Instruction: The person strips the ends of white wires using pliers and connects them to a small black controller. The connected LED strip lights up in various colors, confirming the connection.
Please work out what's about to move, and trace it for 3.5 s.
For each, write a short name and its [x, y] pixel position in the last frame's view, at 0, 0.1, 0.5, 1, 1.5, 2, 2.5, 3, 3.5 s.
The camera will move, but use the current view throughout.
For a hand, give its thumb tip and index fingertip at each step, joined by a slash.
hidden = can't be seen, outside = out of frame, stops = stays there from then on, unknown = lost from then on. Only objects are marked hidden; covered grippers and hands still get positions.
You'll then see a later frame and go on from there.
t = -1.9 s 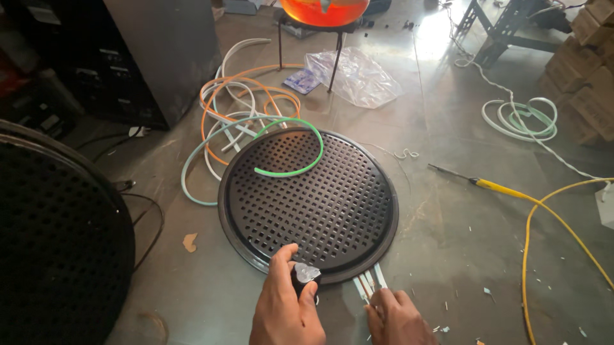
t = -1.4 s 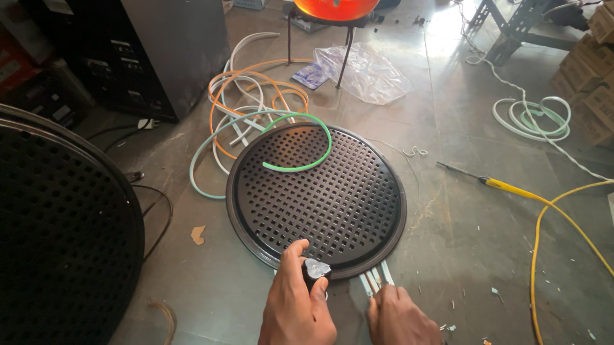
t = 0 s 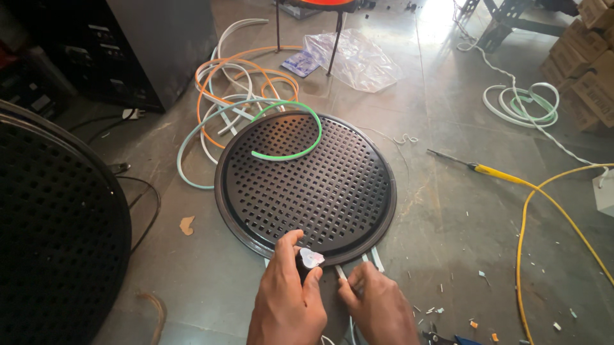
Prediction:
small black controller with clear cap: [309, 264] [309, 264] [305, 261] [310, 271] [318, 271] [332, 273] [331, 277] [326, 275] [333, 275]
white LED strip lead wire: [345, 284] [340, 291] [334, 306] [354, 276] [352, 269] [343, 292] [347, 289] [343, 282] [358, 280]
left hand: [313, 271]/[297, 228] [316, 269]/[297, 226] [311, 267]/[293, 224] [319, 268]/[303, 239] [322, 268]/[311, 240] [333, 275]/[329, 243] stops
right hand: [345, 284]/[357, 284] [343, 284]/[349, 284] [345, 311]/[335, 298] [351, 282]/[342, 265] [359, 277]/[350, 272] [355, 287]/[343, 295] [349, 292]/[343, 296] [350, 290]/[351, 278] [351, 284]/[352, 278]

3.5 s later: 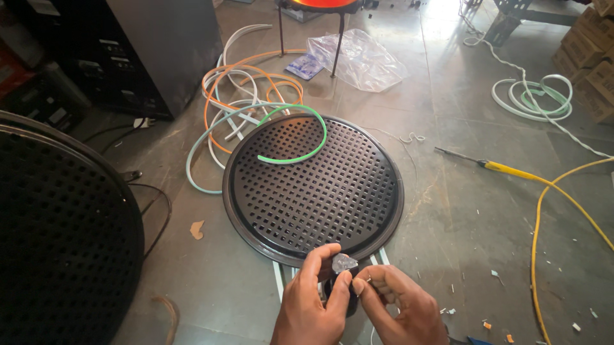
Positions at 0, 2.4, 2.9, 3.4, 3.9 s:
small black controller with clear cap: [342, 277] [338, 273] [328, 269] stops
white LED strip lead wire: [365, 282] hidden [360, 307] outside outside
white LED strip lead wire: [375, 262] [375, 262] [375, 262] [375, 262] [380, 301]
left hand: [344, 276]/[336, 247] [333, 271]/[321, 237] [331, 279]/[316, 235] [335, 281]/[320, 239] [336, 279]/[322, 237]

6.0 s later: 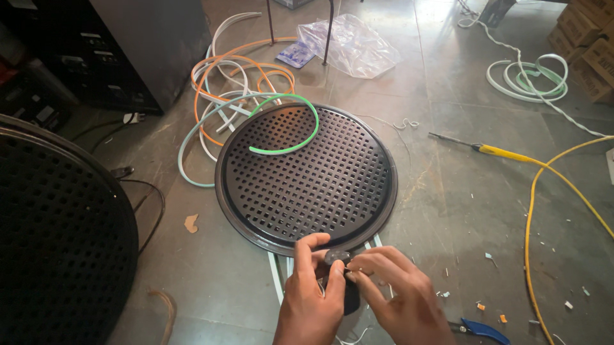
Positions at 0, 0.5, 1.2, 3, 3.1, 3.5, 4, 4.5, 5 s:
small black controller with clear cap: [343, 277] [334, 269] [347, 273] hidden [312, 258] [308, 253] [311, 252] stops
white LED strip lead wire: [349, 270] [349, 269] [367, 270] hidden hidden [371, 257] [369, 261] hidden hidden
white LED strip lead wire: [379, 243] [379, 243] [379, 243] [379, 243] [379, 243] [379, 243] [379, 243] [379, 243] [379, 277]
left hand: [338, 264]/[325, 235] [333, 263]/[314, 255] [346, 278]/[333, 264] [310, 247]/[294, 231] [310, 248]/[292, 232] [310, 255]/[287, 232] [315, 256]/[294, 231] [315, 253]/[294, 230] [320, 255]/[300, 230]
right hand: [355, 276]/[357, 263] [362, 274]/[357, 270] [366, 266]/[358, 258] unknown

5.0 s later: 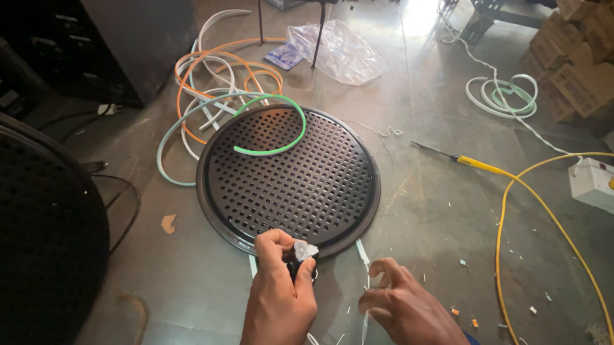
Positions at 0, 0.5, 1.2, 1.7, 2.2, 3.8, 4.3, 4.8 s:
small black controller with clear cap: [301, 259] [322, 274] [331, 279] [329, 281] [331, 280] hidden [335, 270] [312, 267]
white LED strip lead wire: [367, 287] [356, 270] [343, 280] [342, 281] [349, 279] hidden hidden [378, 296]
left hand: [306, 262]/[287, 237] [323, 272]/[313, 243] [330, 274]/[324, 242] [327, 277]/[310, 244] [331, 289]/[318, 264] unknown
right hand: [375, 314]/[362, 303] [363, 280]/[361, 266] [352, 287]/[351, 272] [347, 296]/[346, 282] [354, 276]/[347, 269] unknown

